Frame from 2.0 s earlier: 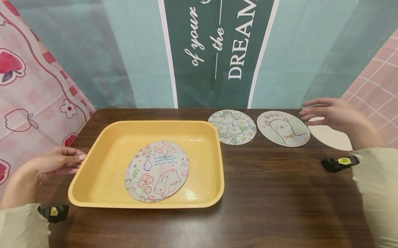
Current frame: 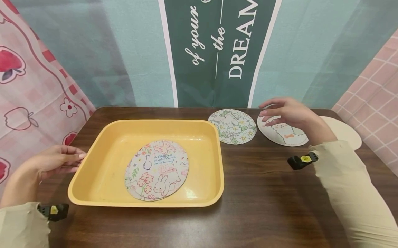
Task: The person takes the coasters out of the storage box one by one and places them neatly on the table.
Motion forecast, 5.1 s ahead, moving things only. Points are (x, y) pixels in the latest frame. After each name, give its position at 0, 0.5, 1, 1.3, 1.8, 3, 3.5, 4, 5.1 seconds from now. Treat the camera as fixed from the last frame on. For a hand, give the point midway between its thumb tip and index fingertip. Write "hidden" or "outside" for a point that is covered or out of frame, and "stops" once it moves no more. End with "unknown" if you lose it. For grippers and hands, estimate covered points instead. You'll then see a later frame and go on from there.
right hand: (266, 110) (259, 111) (251, 109) (247, 109) (237, 110) (209, 115) (199, 120) (194, 121) (186, 122)

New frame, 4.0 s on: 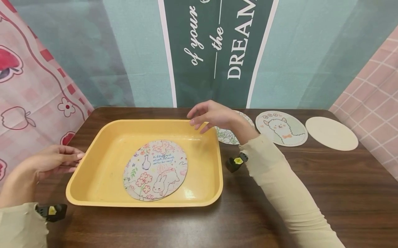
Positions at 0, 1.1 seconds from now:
right hand: (193, 121) (185, 122)

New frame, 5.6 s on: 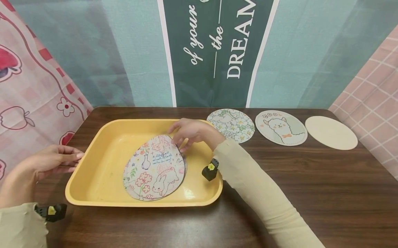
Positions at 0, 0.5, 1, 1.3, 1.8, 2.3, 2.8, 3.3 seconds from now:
round coaster with rabbit and flower drawing: (155, 167) (155, 167) (154, 167) (155, 165) (157, 164) (162, 157) (165, 151) (173, 148)
right hand: (172, 140) (173, 142) (174, 141) (174, 140) (175, 138) (176, 132) (177, 127) (183, 124)

